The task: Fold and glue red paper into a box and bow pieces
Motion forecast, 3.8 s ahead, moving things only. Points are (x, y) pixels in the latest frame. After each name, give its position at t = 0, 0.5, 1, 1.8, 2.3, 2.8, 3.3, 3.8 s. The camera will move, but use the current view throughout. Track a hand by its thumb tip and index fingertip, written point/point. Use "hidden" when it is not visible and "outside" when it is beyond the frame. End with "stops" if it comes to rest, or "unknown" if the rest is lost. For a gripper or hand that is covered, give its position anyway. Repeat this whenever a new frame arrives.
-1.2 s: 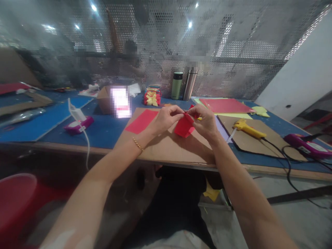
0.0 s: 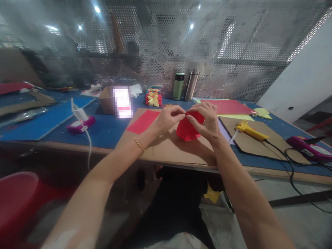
right hand: (186, 115)/(186, 114) (189, 114)/(189, 111) (187, 115)/(187, 117) (187, 116)/(185, 117) (188, 118)/(187, 118) (187, 118)/(188, 119) (186, 115)/(192, 118) (186, 116)/(186, 116)

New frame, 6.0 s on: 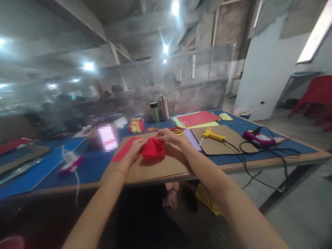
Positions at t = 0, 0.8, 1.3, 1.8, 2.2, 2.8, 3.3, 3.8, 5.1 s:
folded red paper box: (154, 149) (154, 148) (154, 149) (153, 150) (155, 152) (159, 158) (158, 150) (150, 147) (151, 146)
right hand: (156, 140)/(157, 140) (157, 141)/(159, 141) (154, 142)/(160, 142) (154, 142)/(158, 142) (154, 143)/(157, 144) (151, 148)/(157, 148) (153, 140)/(156, 138) (151, 136)/(150, 135) (217, 139)/(219, 137)

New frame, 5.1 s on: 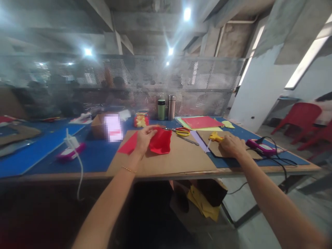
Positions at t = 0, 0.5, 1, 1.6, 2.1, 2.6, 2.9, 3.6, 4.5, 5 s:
yellow hot glue gun: (217, 138) hidden hidden (180, 121) (179, 124) (177, 126) (174, 130) (174, 130) (174, 130) (180, 125)

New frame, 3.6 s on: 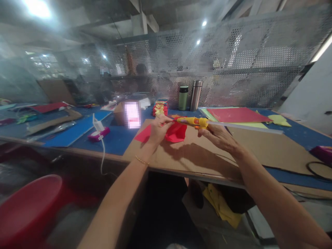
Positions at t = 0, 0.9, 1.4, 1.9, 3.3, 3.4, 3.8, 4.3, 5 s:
folded red paper box: (176, 132) (176, 132) (175, 130) hidden (187, 129) (189, 130) (188, 132) (188, 132) (193, 132)
yellow hot glue gun: (193, 122) (194, 122) (202, 115) (216, 106) (209, 109) (208, 110) (206, 112) (207, 112) (213, 107)
right hand: (197, 130)/(200, 136) (198, 129)/(201, 138) (205, 124)/(203, 134) (216, 113)/(208, 120) (198, 120)/(199, 116) unknown

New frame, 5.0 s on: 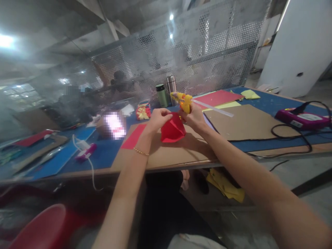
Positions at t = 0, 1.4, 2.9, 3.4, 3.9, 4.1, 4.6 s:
yellow hot glue gun: (183, 101) (188, 97) hidden (180, 108) (179, 106) (179, 106) (177, 109)
right hand: (173, 111)/(179, 111) (175, 106)/(176, 102) unknown

